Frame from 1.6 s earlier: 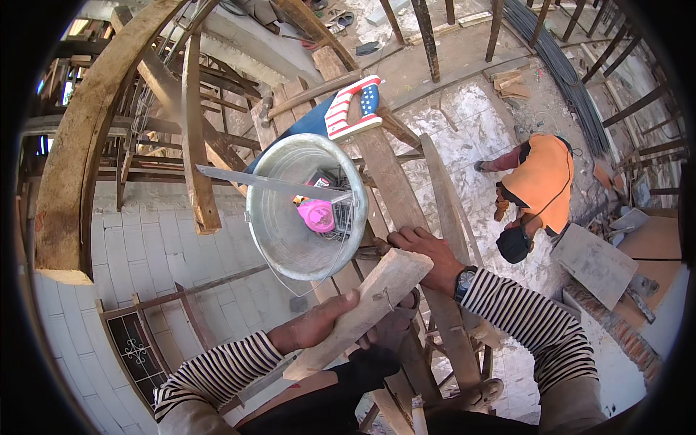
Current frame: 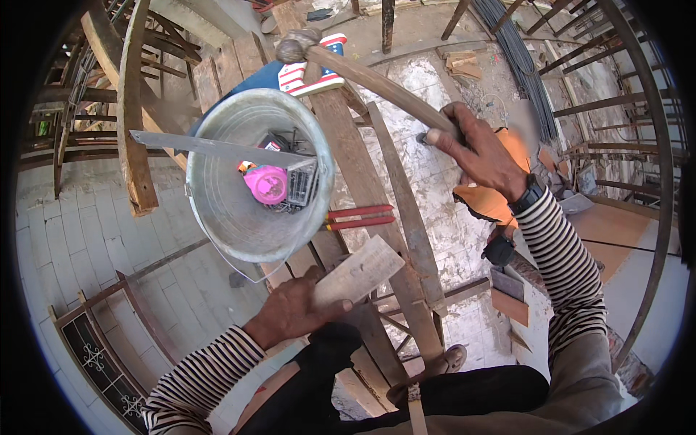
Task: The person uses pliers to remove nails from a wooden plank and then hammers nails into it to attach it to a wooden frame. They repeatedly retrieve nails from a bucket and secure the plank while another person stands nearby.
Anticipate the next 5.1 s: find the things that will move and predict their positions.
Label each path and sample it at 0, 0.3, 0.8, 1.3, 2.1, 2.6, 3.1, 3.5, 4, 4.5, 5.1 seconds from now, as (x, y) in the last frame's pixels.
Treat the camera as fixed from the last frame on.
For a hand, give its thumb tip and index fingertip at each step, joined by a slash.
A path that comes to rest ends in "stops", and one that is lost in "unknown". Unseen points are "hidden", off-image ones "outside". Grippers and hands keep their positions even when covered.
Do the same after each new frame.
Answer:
short wooden plank: (350, 277) (385, 255) (412, 233) (417, 246) (417, 242) (413, 247) (412, 259) (395, 272) (406, 257) (531, 247) (513, 282)
red-handled pliers: (350, 219) (350, 219) (350, 219) (350, 219) (350, 219) (350, 219) (350, 219) (350, 219) (325, 211) (465, 282) (560, 348)
wooden-handled hammer: (370, 83) (474, 212) (484, 277) (473, 267) (473, 266) (467, 263) (311, 65) (254, 71) (310, 78) stops
left hand: (342, 298)/(313, 272) (375, 294)/(361, 248) (410, 261)/(380, 225) (412, 272)/(384, 234) (412, 267)/(381, 237) (420, 272)/(384, 239) (403, 300)/(379, 259) (389, 309)/(367, 262) (355, 310)/(369, 267) (535, 310)/(536, 212) (491, 377)/(460, 285)
right hand: (428, 140)/(439, 137) (480, 254)/(487, 243) (479, 315)/(483, 300) (469, 303)/(475, 291) (463, 300)/(466, 294) (461, 297)/(462, 292) (356, 102)/(363, 81) (277, 74)/(280, 64) (325, 213)/(319, 188) (453, 293)/(458, 273) (527, 374)/(530, 309)

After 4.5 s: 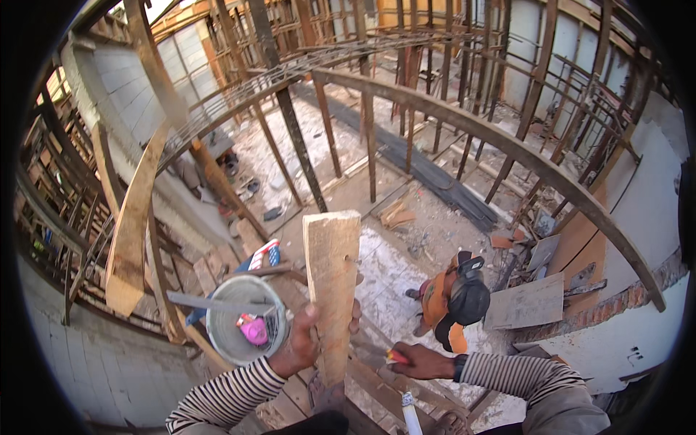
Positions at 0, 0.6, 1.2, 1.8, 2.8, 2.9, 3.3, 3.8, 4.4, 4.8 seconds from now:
short wooden plank: (332, 294) (351, 316) (370, 337) (317, 330) (327, 330) (327, 328) (340, 329) (332, 333) (335, 312) (335, 338)
red-handled pliers: (386, 353) (411, 334) (421, 356) (376, 339) (365, 336) (364, 332) (377, 319) (383, 321) (329, 340) (351, 357)
left hand: (309, 300)/(356, 284) (333, 345)/(347, 339) (362, 367)/(354, 320) (324, 356)/(326, 338) (302, 301)/(311, 288) (303, 301)/(311, 288) (308, 291)/(316, 284) (304, 263)/(319, 253) (324, 269)/(334, 263) (314, 291)/(325, 284)
right hand: (390, 367)/(394, 357) (423, 368)/(406, 335) (417, 373)/(420, 372) (398, 363)/(407, 359) (386, 357)/(386, 347) (392, 352)/(393, 342) (412, 340)/(408, 320) (391, 340)/(394, 339) (315, 353)/(315, 349) (344, 378)/(349, 386)

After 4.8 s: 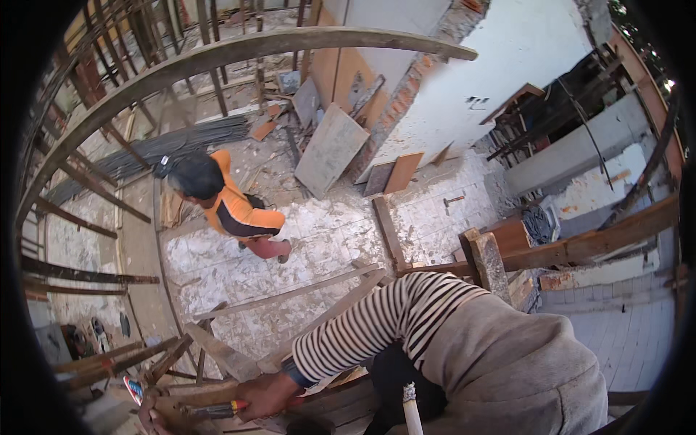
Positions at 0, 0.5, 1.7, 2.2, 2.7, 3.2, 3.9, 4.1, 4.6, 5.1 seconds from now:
short wooden plank: (196, 405) (184, 390) (166, 398) (167, 410) (162, 416) (164, 414) (161, 412) (162, 411) (152, 415) (154, 411)
red-handled pliers: (214, 410) (224, 384) (205, 372) (207, 380) (202, 395) (189, 386) (187, 375) (195, 379) (201, 393) (197, 389)
left hand: (145, 399)/(144, 382) (149, 382)/(150, 365) (145, 383)/(140, 366) (148, 406)/(139, 379) (136, 417)/(118, 393) (136, 408)/(120, 383) (140, 404)/(130, 373) (142, 405)/(134, 373) (130, 418)/(129, 388) (132, 416)/(129, 382)
right hand: (238, 419)/(253, 416) (248, 394)/(252, 385) (230, 378)/(233, 363) (229, 384)/(229, 370) (214, 394)/(207, 387) (214, 389)/(195, 368) (206, 379)/(210, 351) (214, 391)/(232, 366) (219, 404)/(226, 393) (207, 396)/(206, 386)

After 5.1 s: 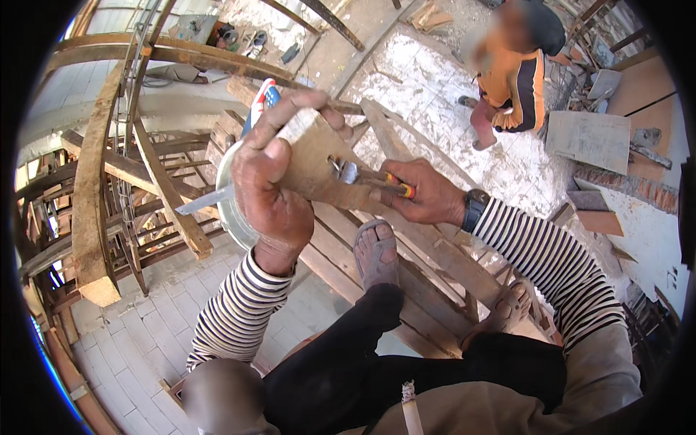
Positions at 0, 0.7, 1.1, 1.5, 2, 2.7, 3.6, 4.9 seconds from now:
short wooden plank: (321, 165) (343, 184) (333, 183) (295, 166) (302, 169) (257, 270) (243, 284) (400, 242)
red-handled pliers: (375, 178) (421, 175) (414, 188) (392, 190) (378, 176) (371, 155) (241, 136) (241, 133)
metal try square: (204, 201) (204, 201) (204, 201) (204, 201) (204, 201) (204, 201) (204, 201) (225, 195)
left hand: (268, 142)/(320, 95) (314, 153)/(340, 103) (308, 165)/(334, 114) (260, 164)/(301, 108) (254, 150)/(300, 102) (193, 287)/(196, 252) (206, 297)/(217, 283) (255, 198)/(241, 178)
right hand: (378, 197)/(390, 186) (465, 209)/(494, 173) (445, 223)/(477, 218) (413, 211)/(432, 205) (388, 190)/(396, 177) (389, 169)/(382, 143) (250, 126)/(246, 124) (449, 247)/(412, 213)

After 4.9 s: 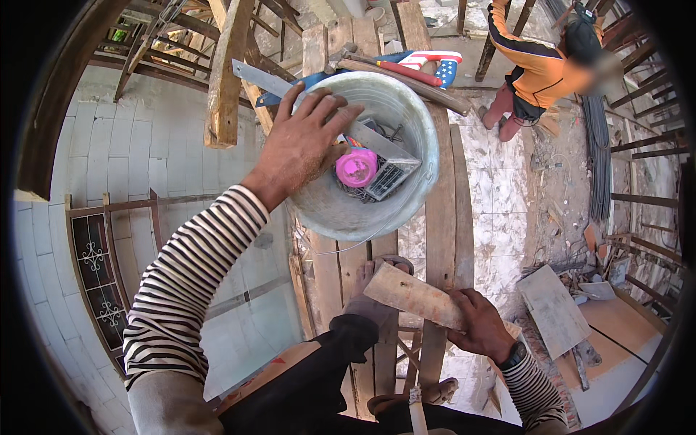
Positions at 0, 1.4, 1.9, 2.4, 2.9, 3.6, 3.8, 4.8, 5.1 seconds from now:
metal try square: (339, 122) (350, 103) (336, 80) (309, 125) (324, 62) stops
left hand: (347, 144)/(356, 111) (364, 129)/(355, 89) (348, 103)/(363, 48) (310, 139)/(331, 115) (356, 99)/(357, 54) (354, 176)/(365, 142) (355, 171)/(366, 143) (392, 175)/(400, 167) (388, 189)/(394, 172)

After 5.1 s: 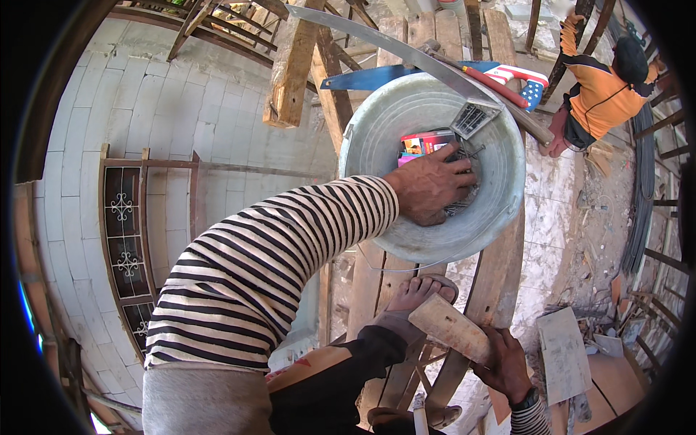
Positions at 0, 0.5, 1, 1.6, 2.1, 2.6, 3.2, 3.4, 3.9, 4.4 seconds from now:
left hand: (450, 210)/(459, 193) (453, 204)/(457, 196) (441, 210)/(451, 198) (450, 218)/(456, 205) (445, 161)/(447, 168) (440, 161)/(443, 165) (432, 172)/(432, 176) (430, 201)/(433, 196) (439, 205)/(442, 200) (433, 213)/(429, 210)

